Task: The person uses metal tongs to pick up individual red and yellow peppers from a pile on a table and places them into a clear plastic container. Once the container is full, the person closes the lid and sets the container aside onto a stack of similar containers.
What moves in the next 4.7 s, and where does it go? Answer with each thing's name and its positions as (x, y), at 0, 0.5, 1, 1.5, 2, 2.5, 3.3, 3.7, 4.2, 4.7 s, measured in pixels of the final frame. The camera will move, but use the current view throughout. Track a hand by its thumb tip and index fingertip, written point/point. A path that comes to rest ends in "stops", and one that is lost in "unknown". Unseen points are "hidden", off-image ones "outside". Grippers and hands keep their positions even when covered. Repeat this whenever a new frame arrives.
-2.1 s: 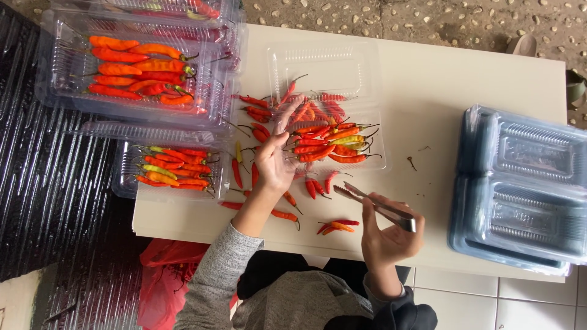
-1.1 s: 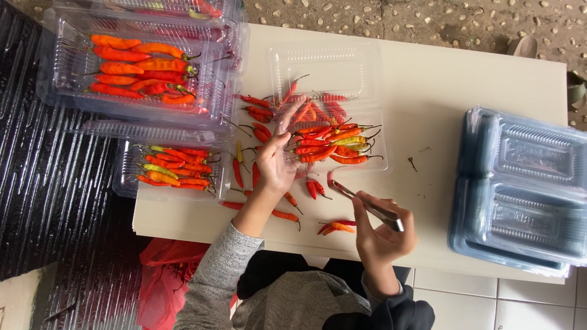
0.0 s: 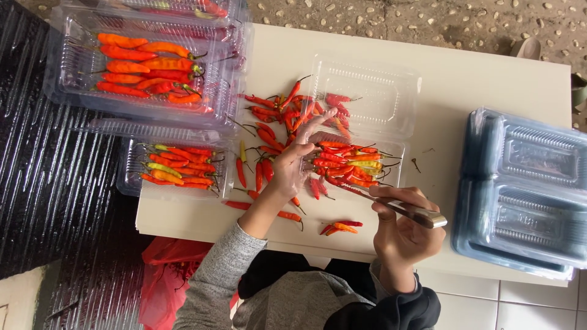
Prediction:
metal tongs: (393, 204) (407, 212) (389, 223) (384, 225) (382, 212) (398, 212) (391, 187) (391, 180) (392, 173) (410, 193)
right hand: (375, 199)/(390, 195) (389, 206)/(407, 201) (371, 221)/(389, 219) (366, 222)/(385, 223) (368, 205)/(392, 211) (387, 206)/(412, 213) (374, 185)/(396, 185) (383, 175)/(401, 172) (389, 167)/(405, 164) (402, 192)/(427, 186)

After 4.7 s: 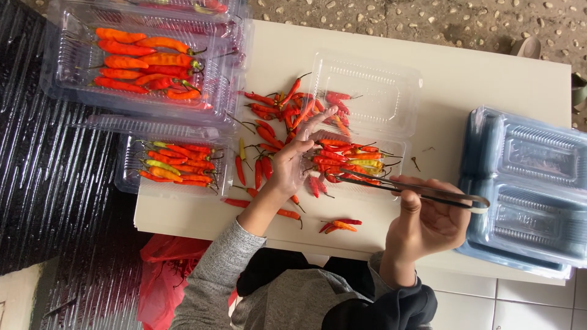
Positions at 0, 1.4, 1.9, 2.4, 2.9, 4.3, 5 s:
metal tongs: (411, 191) (415, 199) (408, 195) (397, 184) (420, 194) (366, 205) (394, 227)
clear clamshell container of peppers: (354, 157) (355, 158) (355, 157) (354, 157) (349, 151) (339, 141) (341, 143)
curved red pepper: (332, 178) (341, 180) (343, 176) (340, 180) (341, 173) (335, 163) (336, 165)
short red pepper: (321, 185) (321, 185) (321, 185) (321, 185) (321, 185) (323, 185) (328, 201)
left hand: (314, 144)/(330, 113) (317, 148)/(336, 112) (315, 148)/(337, 112) (317, 149)/(336, 111) (308, 138)/(319, 107) (293, 133)/(297, 111) (296, 136)/(309, 103)
right hand: (403, 190)/(428, 184) (398, 196)/(419, 195) (388, 196)/(410, 193) (382, 186)/(402, 181) (410, 196)/(434, 188) (352, 201)/(370, 203) (382, 221)/(406, 225)

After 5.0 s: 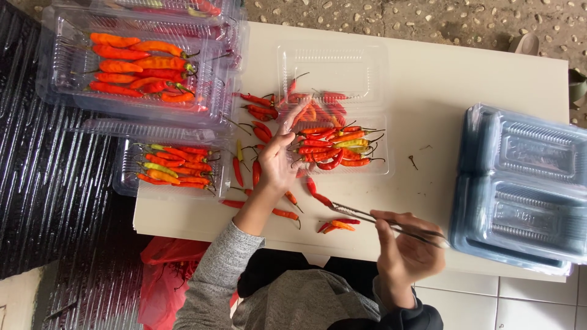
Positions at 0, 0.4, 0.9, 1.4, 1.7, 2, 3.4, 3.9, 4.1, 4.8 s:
metal tongs: (390, 225) (417, 227) (386, 200) (377, 197) (390, 199) (409, 201) (399, 147) (379, 166) (381, 163) (387, 153)
clear clamshell container of peppers: (336, 142) (344, 150) (348, 153) (347, 153) (346, 153) (345, 152) (350, 155) (363, 163) (366, 162) (352, 156)
curved red pepper: (332, 164) (338, 172) (344, 172) (342, 173) (339, 174) (339, 174) (346, 178) (356, 181) (353, 180) (348, 169)
short red pepper: (323, 200) (336, 188) (319, 174) (314, 173) (312, 172) (313, 173) (319, 179) hidden hidden hidden
left hand: (291, 136)/(304, 103) (300, 145)/(315, 107) (306, 145)/(325, 109) (307, 145)/(324, 110) (304, 143)/(318, 107) (303, 145)/(320, 109) (302, 145)/(317, 97) (306, 156)/(326, 124) (300, 154)/(326, 122) (309, 154)/(321, 120)
right hand: (378, 220)/(402, 223) (405, 217)/(429, 223) (362, 194)/(384, 198) (350, 192)/(370, 192) (360, 194)/(383, 193) (395, 193)/(418, 198) (412, 135)/(391, 137) (439, 133)/(381, 141) (431, 133)/(381, 138) (402, 151)/(389, 135)

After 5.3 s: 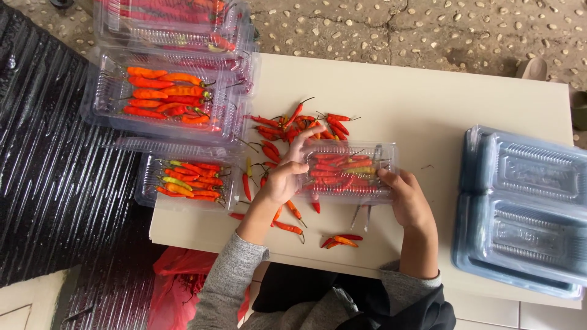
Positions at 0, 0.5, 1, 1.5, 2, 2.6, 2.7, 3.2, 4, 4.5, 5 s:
metal tongs: (367, 194) (381, 189) (374, 192) (326, 201) (301, 200) (262, 207) (261, 209) (255, 203) (228, 198) (232, 198) (226, 197)
clear clamshell container of peppers: (348, 172) (356, 165) (347, 165) (295, 172) (266, 177) (230, 179) (230, 179) (212, 172) (166, 175) stops
clear clamshell pack of red and yellow peppers: (191, 180) (191, 180) (191, 180) (191, 180) (164, 171) (150, 174) (150, 176) (146, 177) hidden hidden hidden
left hand: (307, 171)/(321, 127) (307, 200)/(291, 157) (144, 208)/(130, 175) (127, 187)/(120, 152) (147, 205)/(144, 193) (134, 208)/(138, 194) (136, 207)/(140, 194) (136, 205)/(142, 192) (125, 184)/(106, 166) (113, 183)/(104, 166) (111, 181)/(117, 175)
right hand: (371, 167)/(369, 176) (393, 166)/(378, 173) (385, 166)/(372, 174) (331, 170)/(318, 175) (301, 171)/(293, 173) (249, 170)/(259, 171) (248, 170)/(258, 172) (242, 172)/(251, 176) (196, 173)/(226, 194) (196, 176)/(227, 190) (192, 179)/(222, 190)

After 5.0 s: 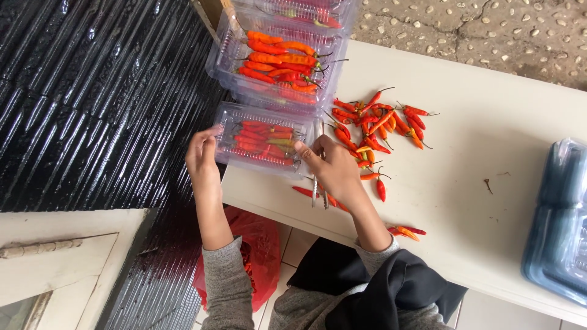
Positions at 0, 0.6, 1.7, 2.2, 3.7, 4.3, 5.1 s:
right hand: (296, 145)/(313, 161) (300, 150)/(310, 161) stops

